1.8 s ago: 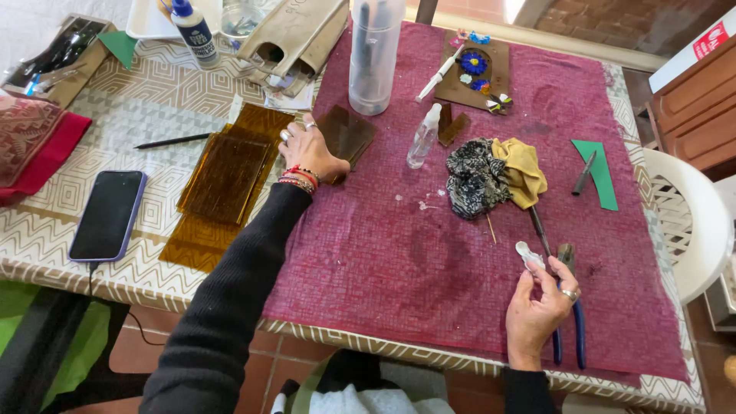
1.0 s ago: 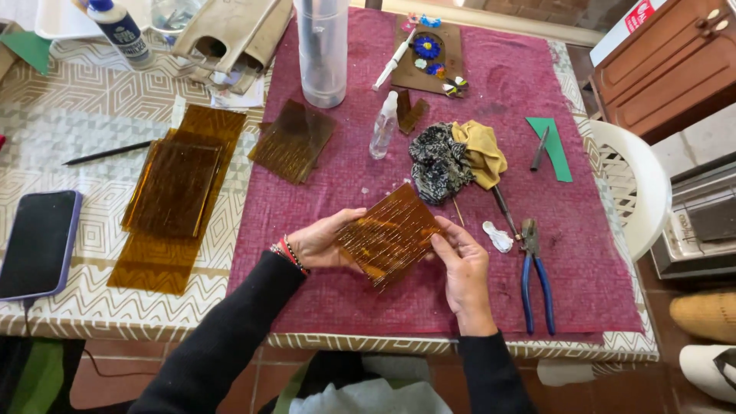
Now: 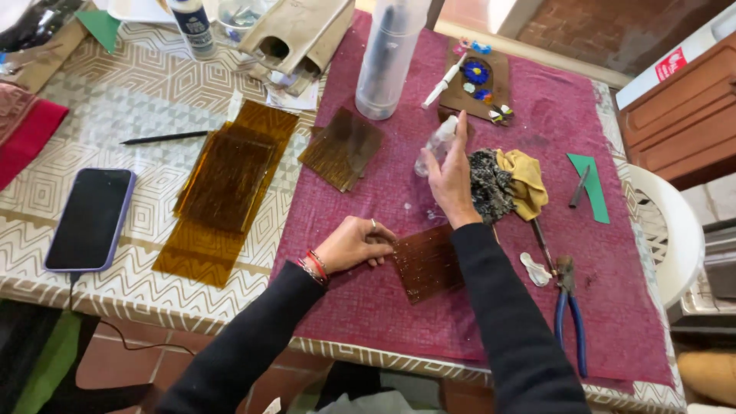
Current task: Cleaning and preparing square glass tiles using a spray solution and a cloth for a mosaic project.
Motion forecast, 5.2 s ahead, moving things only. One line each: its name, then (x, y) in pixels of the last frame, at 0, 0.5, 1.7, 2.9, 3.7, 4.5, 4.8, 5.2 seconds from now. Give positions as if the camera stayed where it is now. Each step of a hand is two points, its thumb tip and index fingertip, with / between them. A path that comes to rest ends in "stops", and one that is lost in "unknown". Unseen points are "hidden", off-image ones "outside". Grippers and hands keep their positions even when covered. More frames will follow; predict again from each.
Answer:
square amber glass tile: (342, 149) (342, 149) (342, 149) (342, 149) (339, 154) (409, 195) (400, 201) (398, 203)
small clear spray bottle: (437, 145) (497, 278) (440, 283) (502, 291) (500, 297) (502, 290) (493, 270) (439, 205)
left hand: (389, 249)/(395, 240) (388, 251)/(392, 239) (312, 175)/(312, 169) (348, 200)/(337, 177) (349, 205)/(318, 168) (377, 174)/(395, 201) (353, 189)/(353, 207) (294, 167)/(297, 164)
right hand: (424, 151)/(468, 111) (482, 257)/(512, 214) (434, 290)/(433, 261) (480, 274)/(517, 239) (480, 284)/(517, 255) (487, 282)/(520, 258) (481, 258)/(496, 221) (425, 205)/(425, 176)

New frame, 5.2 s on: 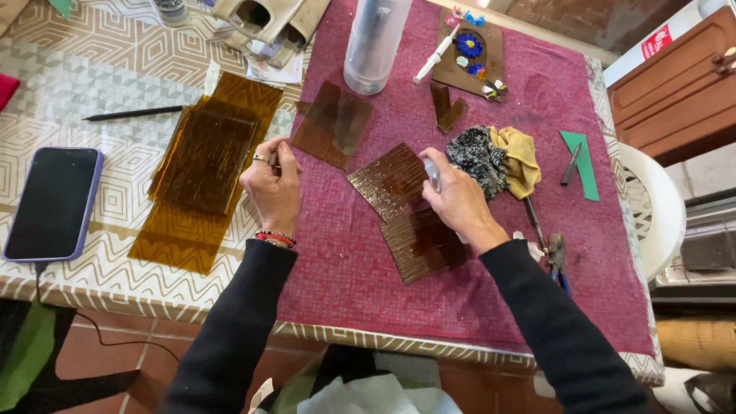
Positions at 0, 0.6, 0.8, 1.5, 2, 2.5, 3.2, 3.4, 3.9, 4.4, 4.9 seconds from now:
square amber glass tile: (332, 125) (332, 125) (332, 125) (332, 125) (335, 129) (397, 170) (396, 194) (387, 195) stops
small clear spray bottle: (438, 187) (419, 185) (417, 196) (467, 218) (492, 246) (504, 247) (472, 225) (450, 204) (408, 209) (401, 208) (432, 181)
left hand: (286, 146)/(289, 142) (270, 146)/(274, 140) (272, 147)/(275, 141) (350, 166)/(306, 127) (344, 167)/(306, 137) (361, 154)/(387, 181) (347, 202)/(339, 223) (319, 181)/(310, 204) (240, 169)/(251, 172) (253, 170)/(262, 173) (251, 169)/(260, 172)
right hand: (425, 188)/(425, 156) (416, 187)/(412, 150) (413, 202)/(407, 174) (449, 207)/(474, 165) (475, 232)/(506, 196) (484, 234)/(520, 197) (454, 211)/(470, 170) (435, 199)/(439, 168) (403, 213)/(398, 185) (396, 213)/(390, 180) (423, 182)/(420, 155)

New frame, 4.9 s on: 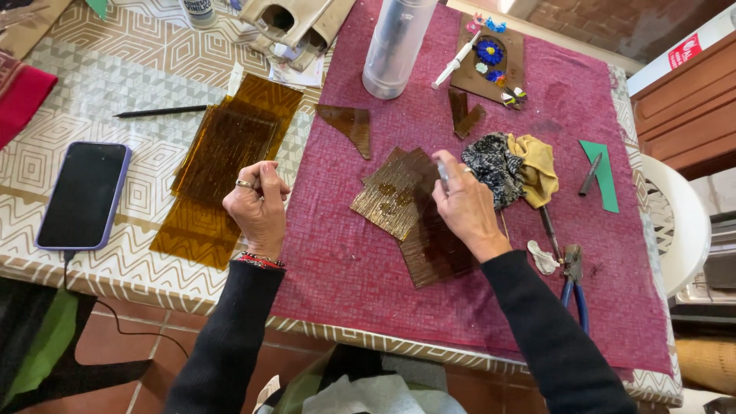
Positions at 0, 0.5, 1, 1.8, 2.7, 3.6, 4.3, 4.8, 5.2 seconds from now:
square amber glass tile: (404, 182) (404, 182) (404, 182) (404, 182) (404, 182) (417, 187) (397, 171) (356, 163) (348, 164)
square amber glass tile: (399, 193) (399, 193) (399, 193) (390, 192) (358, 162) (338, 120) stops
small clear spray bottle: (446, 182) (422, 196) (456, 210) (459, 217) (468, 106) (448, 106) stops
small white wipe: (543, 258) (543, 258) (543, 258) (543, 258) (543, 258) (543, 258) (543, 258) (530, 248) (519, 240)
left hand: (267, 165)/(275, 168) (269, 165)/(277, 168) (278, 167)/(284, 170) (365, 207)/(334, 193) (323, 176)/(326, 175) (411, 208)/(389, 160) (395, 206)/(371, 145) (362, 197)/(333, 147) (387, 233)/(402, 210)
right hand: (437, 183)/(435, 155) (417, 199)/(416, 170) (447, 215)/(448, 183) (436, 197)/(441, 188) (457, 103)/(474, 80) (483, 259)/(488, 242) (479, 272)/(484, 257) (541, 263)/(543, 246) (520, 249)/(524, 238)

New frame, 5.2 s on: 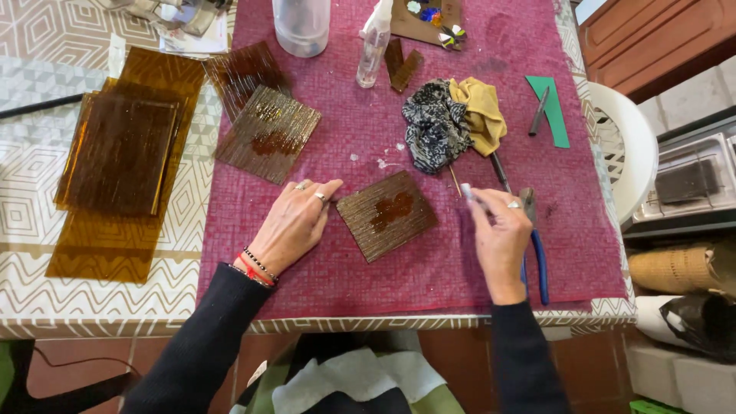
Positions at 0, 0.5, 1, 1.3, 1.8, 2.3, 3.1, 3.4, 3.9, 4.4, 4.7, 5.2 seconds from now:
small white wipe: (468, 192) (366, 219) (371, 219) (353, 217) (364, 211) (373, 185) (383, 168) (345, 205) (386, 201) (407, 207) (412, 215) (421, 221)
left hand: (324, 206)/(336, 178) (321, 204)/(333, 179) (321, 204)/(333, 179) (321, 203)/(332, 179) (321, 205)/(332, 181) (304, 187)/(304, 158) (305, 185)/(306, 159) (305, 186)/(306, 161) stops
right hand: (469, 201)/(473, 189) (385, 228)/(367, 218) (390, 226)/(371, 217) (369, 230)/(354, 220) (383, 218)/(365, 209) (388, 191)/(372, 183) (399, 179)/(384, 169) (366, 216)/(353, 198) (393, 227)/(384, 201) (413, 227)/(404, 204) (419, 232)/(411, 211) (431, 235)/(424, 219)

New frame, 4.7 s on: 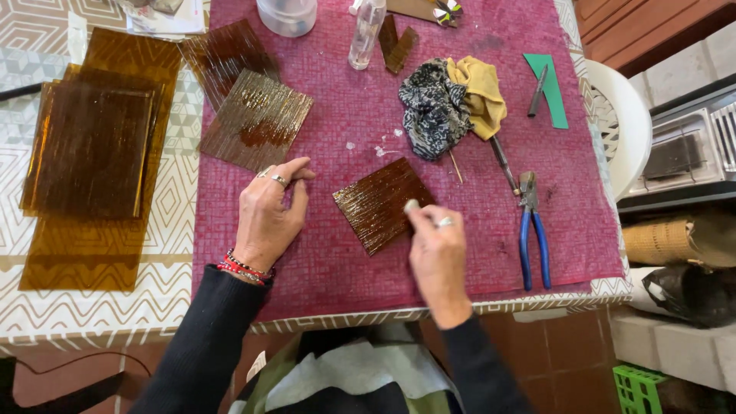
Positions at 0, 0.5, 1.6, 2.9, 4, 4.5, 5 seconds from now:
small white wipe: (412, 207) (420, 213) (403, 193) (429, 210) (480, 216) (411, 205) (397, 224)
left hand: (301, 182)/(305, 159) (300, 182)/(303, 159) (296, 180)/(298, 158) (364, 234)/(346, 180) (375, 262)/(396, 235) (311, 181)/(317, 154) (306, 207)/(330, 175)
right hand: (419, 224)/(410, 204) (431, 228)/(424, 211) (410, 205)/(402, 191) (440, 216)/(437, 203) (494, 222)/(494, 205) (430, 209)/(415, 199) (413, 235)/(395, 223)

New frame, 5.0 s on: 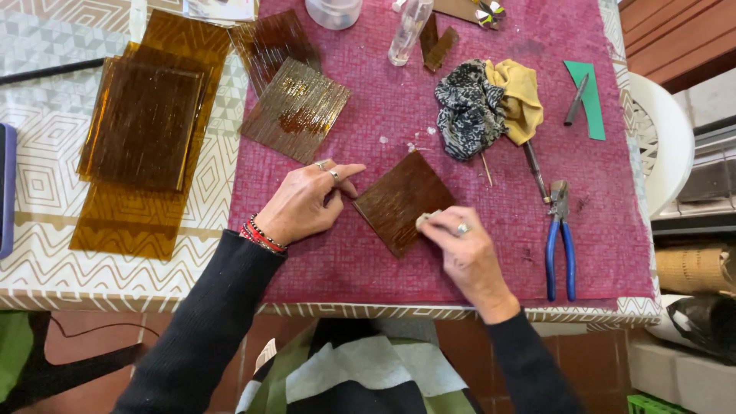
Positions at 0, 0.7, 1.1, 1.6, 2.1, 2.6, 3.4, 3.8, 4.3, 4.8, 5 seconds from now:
small white wipe: (424, 220) (415, 223) (394, 236) (407, 209) (423, 173) (371, 191) (356, 195) (359, 197) (387, 174) (357, 199) (365, 187)
left hand: (335, 195)/(362, 165) (334, 195)/(364, 166) (331, 196)/(361, 167) (330, 197)/(360, 170) (307, 163)/(329, 139) (306, 160)/(326, 134) stops
right hand: (439, 232)/(423, 219) (433, 236)/(416, 221) (409, 252)/(396, 236) (418, 228)/(399, 215) (428, 185)/(418, 172) (386, 199)/(377, 189) (362, 208)/(359, 196) (365, 212)/(360, 201) (388, 187)/(384, 178) (366, 208)/(360, 186) (373, 181)/(387, 170)

